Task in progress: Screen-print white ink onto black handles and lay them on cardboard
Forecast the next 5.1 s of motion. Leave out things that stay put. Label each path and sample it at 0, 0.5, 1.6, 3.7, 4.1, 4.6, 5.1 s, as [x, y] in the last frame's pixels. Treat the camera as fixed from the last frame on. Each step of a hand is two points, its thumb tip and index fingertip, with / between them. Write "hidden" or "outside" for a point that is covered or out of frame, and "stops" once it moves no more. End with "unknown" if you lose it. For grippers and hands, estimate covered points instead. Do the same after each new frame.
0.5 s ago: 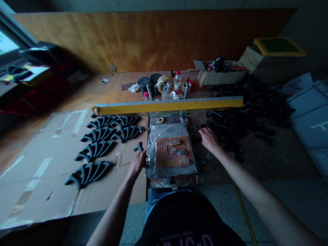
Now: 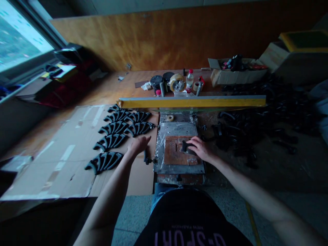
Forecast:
screen printing frame: [189, 107] [182, 145] [181, 147] hidden [180, 145] [181, 146] [184, 110]
ink-covered squeegee: hidden [179, 119] [179, 129] [182, 125] [185, 149] [180, 127] hidden
black curved handle: [188, 146] hidden hidden [138, 154] stops
left hand: [151, 136]/[149, 140] [150, 140]/[156, 140] [158, 150]/[156, 144] unknown

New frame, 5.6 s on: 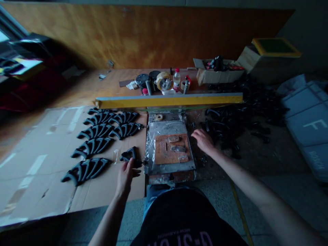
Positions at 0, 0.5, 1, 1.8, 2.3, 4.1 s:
screen printing frame: [168, 106] [168, 106] [170, 144] [171, 145] [170, 131] [172, 144]
ink-covered squeegee: hidden hidden [172, 116] [168, 149] [158, 116] [158, 116]
black curved handle: [126, 159] [119, 165] stops
black curved handle: hidden [178, 144] hidden hidden hidden [111, 173]
right hand: [195, 140]/[189, 140] [183, 142]/[176, 140] [191, 127]/[189, 129] [177, 149]/[172, 151] [194, 109]/[193, 110] [193, 128]/[188, 128]

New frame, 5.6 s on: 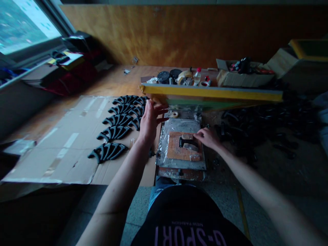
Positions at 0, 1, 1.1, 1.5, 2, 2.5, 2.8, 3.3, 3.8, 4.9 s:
screen printing frame: [202, 100] [206, 101] [206, 101] [206, 101] [206, 101] [206, 101] [206, 101] [206, 101] [189, 142] [187, 141]
ink-covered squeegee: [192, 110] [192, 110] [192, 110] [192, 110] [192, 110] [192, 110] [192, 110] [192, 110] [192, 110] [186, 121]
black curved handle: [150, 145] [150, 145] [150, 145] [149, 144] [148, 142] [152, 139] [150, 134] stops
black curved handle: [145, 147] [145, 147] [145, 147] [144, 146] [142, 143] [146, 138] [145, 134] stops
black curved handle: [137, 152] [137, 152] [137, 152] [136, 150] [133, 145] [137, 137] [137, 133] [138, 136] stops
black curved handle: [132, 157] [132, 157] [132, 157] [130, 155] [126, 149] [131, 138] [130, 134] [133, 137] stops
black curved handle: [187, 142] [129, 162] [129, 163] [127, 163] [122, 155] [126, 140] stops
black curved handle: hidden [221, 130] [221, 129] [186, 142] [185, 142] [186, 142] [186, 142] hidden hidden hidden
left hand: [148, 104]/[158, 103] [135, 158]/[137, 167] [137, 161]/[135, 165] [152, 155]/[143, 150] [147, 153]/[142, 148] [147, 150]/[145, 143] [143, 145]/[142, 138] [148, 124]/[148, 119] [160, 135]/[162, 133] [164, 141]/[161, 137]
right hand: [198, 132]/[200, 134] [220, 128]/[223, 129] [221, 126]/[223, 126] [193, 143]/[187, 139] [194, 144]/[187, 141] [149, 151]/[149, 149] [140, 149]/[145, 146] [178, 152]/[174, 140] [207, 122]/[206, 116] [185, 127]/[182, 118]

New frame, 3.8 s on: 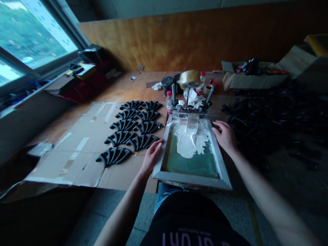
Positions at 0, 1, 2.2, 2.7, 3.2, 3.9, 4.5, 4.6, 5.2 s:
screen printing frame: [191, 150] [189, 149] [199, 111] [199, 111] [189, 149] [188, 149] [195, 131] [201, 114] [199, 109]
ink-covered squeegee: [192, 124] [187, 130] hidden hidden [189, 125] [186, 148] [190, 110] stops
black curved handle: hidden hidden hidden [194, 147] hidden hidden [190, 150] [190, 150] [136, 163]
left hand: [161, 143]/[164, 140] [165, 148]/[164, 143] unknown
right hand: [210, 129]/[210, 122] [187, 134]/[184, 124] [223, 138]/[223, 137] [196, 147]/[192, 145] unknown

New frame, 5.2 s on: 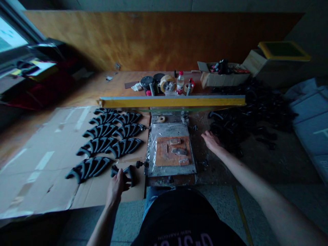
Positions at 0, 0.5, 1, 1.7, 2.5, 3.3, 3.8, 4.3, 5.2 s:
screen printing frame: [171, 106] [171, 106] [172, 145] [172, 147] [170, 126] [171, 108] [171, 108] [171, 148] [172, 147]
ink-covered squeegee: [167, 108] [167, 108] [167, 108] [169, 144] [168, 108] [168, 108] [168, 108] [168, 108] [168, 142]
black curved handle: [117, 172] [118, 179] stops
black curved handle: hidden [183, 144] hidden hidden [174, 147] [108, 190] [107, 185] stops
left hand: [124, 169]/[128, 175] [134, 147]/[133, 152] [132, 142]/[142, 142] [150, 154]/[149, 150] [120, 121]/[137, 119] [118, 182]/[121, 187] [126, 145]/[128, 149] [136, 144]/[143, 142] [150, 154]/[148, 150]
right hand: [203, 140]/[200, 139] [185, 143]/[183, 139] [192, 136]/[189, 136] [177, 148]/[175, 150] [189, 123]/[191, 125] [223, 138]/[219, 138] [188, 145]/[180, 142] [196, 127]/[192, 125] [171, 146]/[167, 142]

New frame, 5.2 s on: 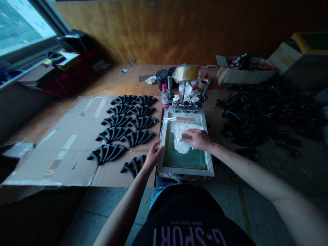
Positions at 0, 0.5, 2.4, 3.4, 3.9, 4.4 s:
screen printing frame: [186, 142] [201, 103] [186, 142] [187, 142] [202, 97] [202, 97]
ink-covered squeegee: [186, 136] hidden [185, 121] [186, 118] hidden hidden
black curved handle: hidden hidden hidden hidden [186, 142] [119, 175]
left hand: [163, 147]/[161, 142] [146, 104]/[156, 102] [164, 147]/[160, 142] [158, 140]/[160, 138] [152, 111]/[159, 109] [130, 171]/[139, 173]
right hand: [185, 141]/[181, 136] [200, 128]/[203, 129] [193, 124]/[193, 114] [190, 118]/[189, 108] [190, 143]/[193, 142] [148, 177]/[148, 174]

